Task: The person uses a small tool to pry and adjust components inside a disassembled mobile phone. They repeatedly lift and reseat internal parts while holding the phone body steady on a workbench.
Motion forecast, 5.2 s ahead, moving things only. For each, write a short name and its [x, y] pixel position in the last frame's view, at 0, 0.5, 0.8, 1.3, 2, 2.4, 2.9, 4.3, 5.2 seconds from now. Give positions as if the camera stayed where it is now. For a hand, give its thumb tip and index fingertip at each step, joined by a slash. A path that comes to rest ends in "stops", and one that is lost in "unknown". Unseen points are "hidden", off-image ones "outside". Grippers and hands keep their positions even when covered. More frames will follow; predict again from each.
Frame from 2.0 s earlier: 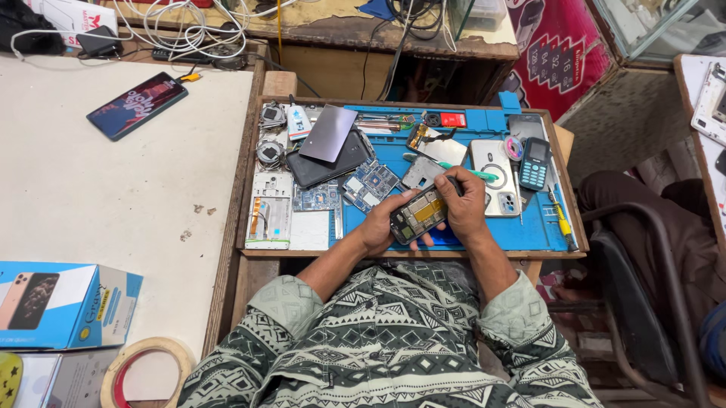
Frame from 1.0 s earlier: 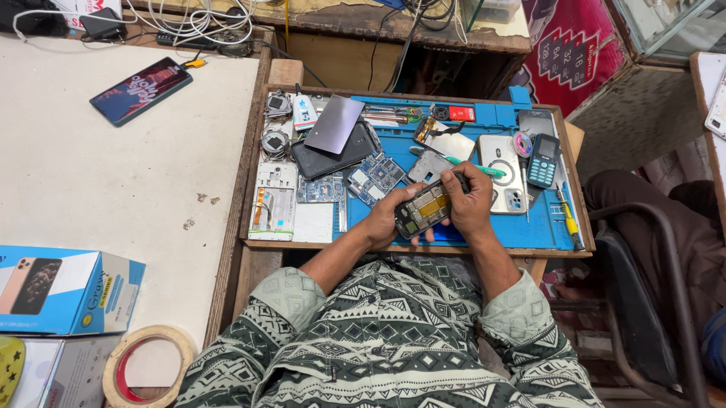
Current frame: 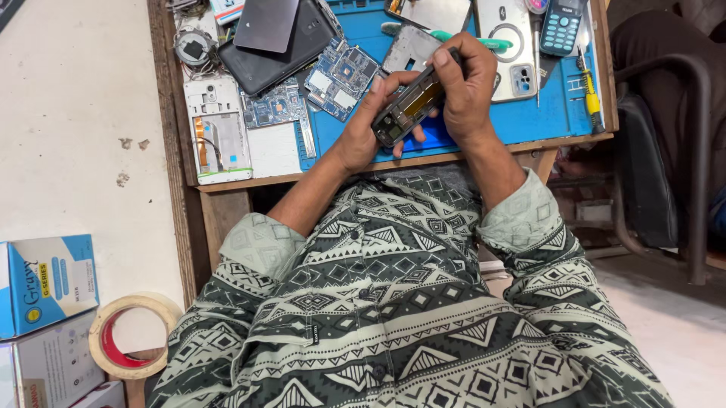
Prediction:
left hand: [375, 79]/[426, 80] [379, 85]/[416, 71] [380, 93]/[416, 72] [383, 92]/[418, 77] [379, 91]/[416, 77] [380, 92]/[416, 80] [378, 92]/[416, 78] [381, 89]/[416, 78] [376, 77]/[415, 80]
right hand: [441, 55]/[438, 68] [437, 51]/[430, 59] [437, 48]/[429, 61] [436, 49]/[426, 63] [432, 48]/[424, 64] [431, 49]/[423, 66] stops

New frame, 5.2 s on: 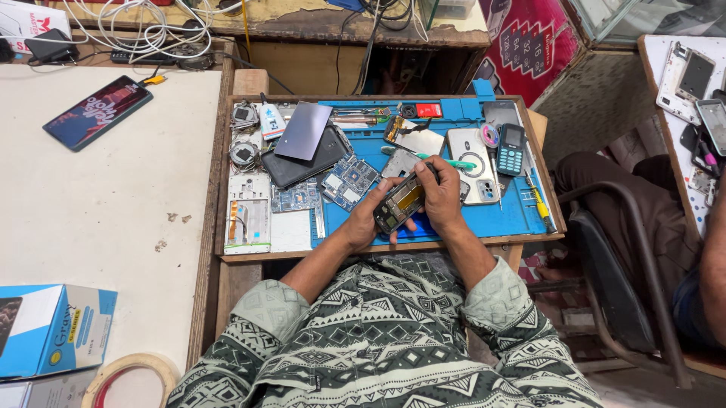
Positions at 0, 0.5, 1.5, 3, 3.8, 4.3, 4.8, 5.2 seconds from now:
disassembled black smartphone: [403, 201] [403, 200] [401, 200] [401, 200] [403, 203] [408, 202] [418, 202] [422, 202]
left hand: [383, 180]/[411, 185] [377, 178]/[411, 184] [376, 178]/[410, 184] [378, 178]/[411, 184] [378, 182]/[414, 188] [394, 178]/[425, 186] [393, 177]/[428, 189] [404, 176]/[431, 184]
right hand: [420, 164]/[414, 176] [419, 164]/[413, 176] [418, 164]/[412, 177] [416, 163]/[411, 175] [418, 168]/[414, 179] [427, 173]/[427, 171] [427, 174]/[427, 175] [442, 173]/[440, 179]

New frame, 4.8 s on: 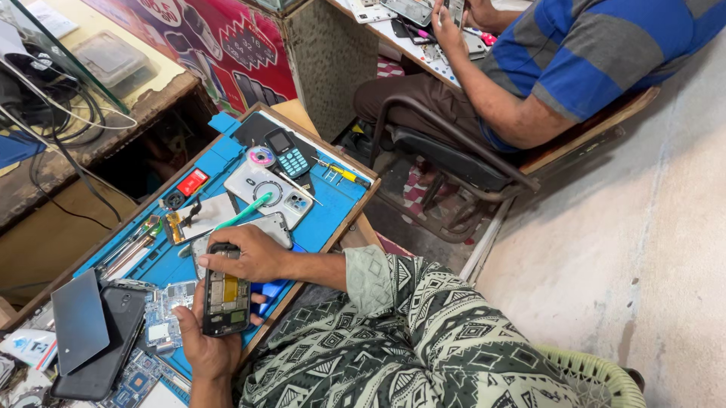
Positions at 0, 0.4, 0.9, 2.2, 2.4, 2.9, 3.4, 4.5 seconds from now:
disassembled black smartphone: [227, 291] [237, 282] [192, 314] stops
left hand: [170, 308]/[226, 270] [189, 288]/[229, 261] [137, 331]/[192, 290] stops
right hand: [209, 264]/[217, 260] [228, 244]/[236, 247] [171, 276]/[182, 282] stops

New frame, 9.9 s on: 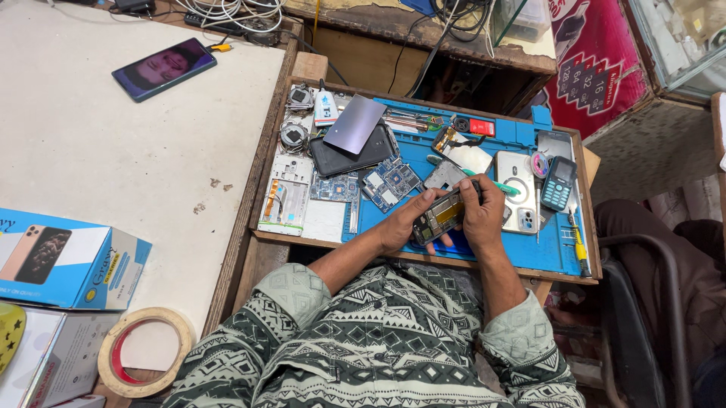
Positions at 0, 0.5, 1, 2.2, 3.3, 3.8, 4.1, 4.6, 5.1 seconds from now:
disassembled black smartphone: [442, 214] [443, 214] [443, 215] [442, 215] [446, 217] [454, 213] [461, 218] [443, 212] [442, 215]
left hand: [428, 189]/[455, 200] [428, 187]/[457, 199] [428, 187]/[456, 199] [428, 188]/[458, 200] [429, 191]/[456, 199] [435, 188]/[466, 202] [440, 192]/[472, 205] [424, 191]/[452, 193] [427, 190]/[455, 200]
right hand: [464, 180]/[457, 190] [464, 180]/[457, 190] [464, 180]/[457, 190] [464, 181]/[457, 190] [465, 184]/[460, 191] [471, 187]/[471, 191] [478, 189]/[475, 194] [462, 182]/[462, 188] [463, 182]/[459, 189]

